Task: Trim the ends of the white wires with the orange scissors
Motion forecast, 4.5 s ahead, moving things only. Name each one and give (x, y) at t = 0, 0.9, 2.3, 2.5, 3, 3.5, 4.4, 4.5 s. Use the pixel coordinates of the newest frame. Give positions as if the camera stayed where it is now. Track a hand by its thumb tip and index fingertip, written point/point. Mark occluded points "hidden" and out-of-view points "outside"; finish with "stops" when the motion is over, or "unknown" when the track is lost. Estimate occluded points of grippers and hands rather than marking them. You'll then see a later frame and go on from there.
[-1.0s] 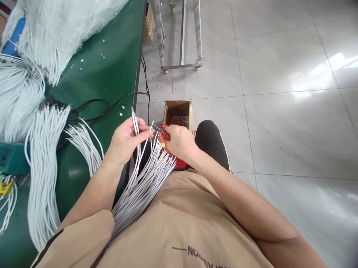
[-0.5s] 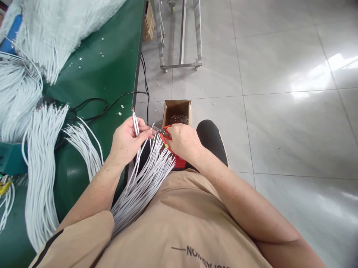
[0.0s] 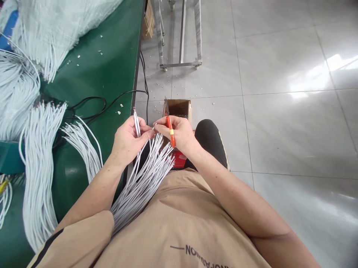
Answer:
orange-handled scissors: (169, 125) (170, 127) (168, 117) (165, 117) (162, 127) (162, 128) (164, 131) (164, 131)
left hand: (154, 132)/(145, 127) (154, 130)/(147, 120) (151, 128)/(152, 121) (155, 129)/(150, 120) (152, 127)/(149, 122) (151, 126)/(148, 122) (147, 127)/(151, 130) (147, 126)/(151, 130)
right hand: (157, 127)/(156, 127) (159, 127)/(161, 133) (156, 115)/(154, 117) (148, 118)/(149, 121) (163, 128)/(168, 134) (160, 131)/(168, 137) (166, 132)/(170, 137) (165, 133)/(169, 138)

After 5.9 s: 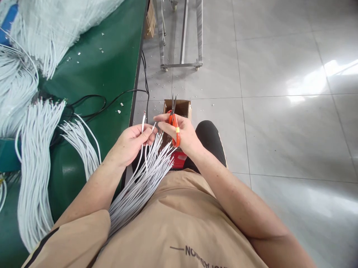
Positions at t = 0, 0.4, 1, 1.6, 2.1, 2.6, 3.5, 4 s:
orange-handled scissors: (175, 123) (172, 123) (172, 128) (160, 117) (168, 129) (164, 131) (172, 122) (169, 131)
left hand: (156, 128)/(156, 133) (157, 129)/(155, 133) (155, 129)/(151, 125) (153, 126)/(158, 129) (154, 128)/(154, 122) (154, 130)/(152, 127) (156, 129)/(159, 131) (155, 129)/(153, 125)
right hand: (160, 125)/(156, 123) (158, 125)/(159, 128) (155, 126)/(163, 134) (148, 118)/(152, 121) (160, 126)/(167, 132) (161, 132)/(168, 138) (158, 124)/(158, 125) (158, 129)/(164, 135)

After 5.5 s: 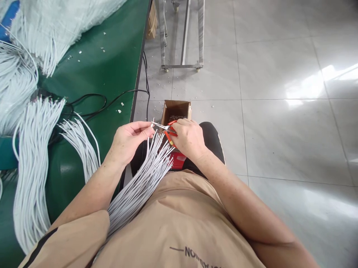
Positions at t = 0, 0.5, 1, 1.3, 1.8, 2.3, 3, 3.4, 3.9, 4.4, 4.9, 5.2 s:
left hand: (155, 129)/(153, 124) (154, 128)/(155, 125) (155, 131)/(154, 126) (156, 131)/(152, 123) (156, 131)/(153, 125) (156, 131)/(154, 128) (154, 129)/(151, 121) (155, 130)/(154, 117) stops

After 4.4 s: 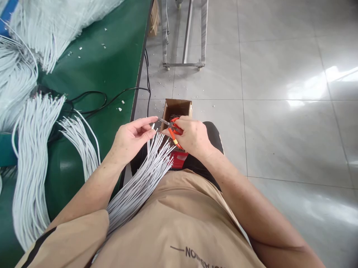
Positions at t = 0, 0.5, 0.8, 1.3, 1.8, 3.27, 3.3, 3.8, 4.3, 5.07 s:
orange-handled scissors: (173, 129) (172, 132) (173, 131) (170, 130) (171, 130) (134, 178) (134, 181) (143, 196) stops
bundle of white wires: (85, 145) (85, 145) (85, 145) (85, 145) (85, 145) (90, 164) (91, 165) (113, 173) (113, 183) (127, 168)
left hand: (156, 131)/(157, 119) (157, 132)/(156, 117) (157, 133)/(156, 118) (156, 130)/(149, 122) (157, 129)/(156, 122) (102, 151)/(80, 149) (106, 154)/(82, 152) (122, 168)/(103, 150) (126, 177)/(137, 172) unknown
right hand: (167, 130)/(177, 136) (170, 134)/(178, 137) (175, 131)/(180, 136) (169, 130)/(173, 134) (172, 127)/(178, 133) (128, 187)/(135, 175) (127, 193)/(135, 180) (140, 206)/(141, 193) (142, 204)/(144, 194) (145, 200)/(144, 195)

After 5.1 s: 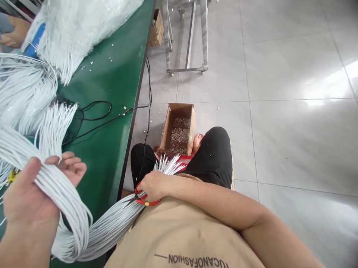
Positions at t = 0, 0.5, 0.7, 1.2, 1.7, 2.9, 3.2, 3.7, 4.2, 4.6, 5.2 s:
orange-handled scissors: (140, 197) (171, 149) (179, 129) (173, 133) (173, 139) (170, 139) (172, 129) (167, 128) (168, 135) (173, 125) (162, 130)
bundle of white wires: (124, 168) (132, 159) (142, 157) (142, 158) (140, 156) (136, 154) (135, 154) (132, 155) stops
right hand: (143, 200)/(144, 195) (161, 150)/(167, 153) (167, 125)/(168, 132) (158, 132)/(160, 133) (165, 137)/(171, 141) (169, 140)/(176, 145) (160, 130)/(161, 131) (153, 130)/(152, 131) (155, 134)/(158, 138) (160, 124)/(161, 124) (145, 127)/(152, 132)

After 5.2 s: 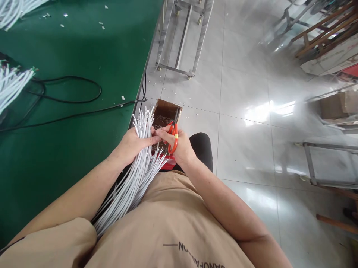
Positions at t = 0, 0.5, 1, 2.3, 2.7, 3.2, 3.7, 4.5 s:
orange-handled scissors: (174, 135) (171, 141) (170, 142) (179, 133) (170, 134) (179, 134) (175, 135) (181, 132)
right hand: (157, 129)/(160, 134) (163, 142)/(173, 147) (167, 142)/(176, 147) (165, 134)/(165, 140) (162, 136)/(162, 136) (163, 133)/(162, 137) (162, 134)/(164, 137) (174, 127)/(171, 129)

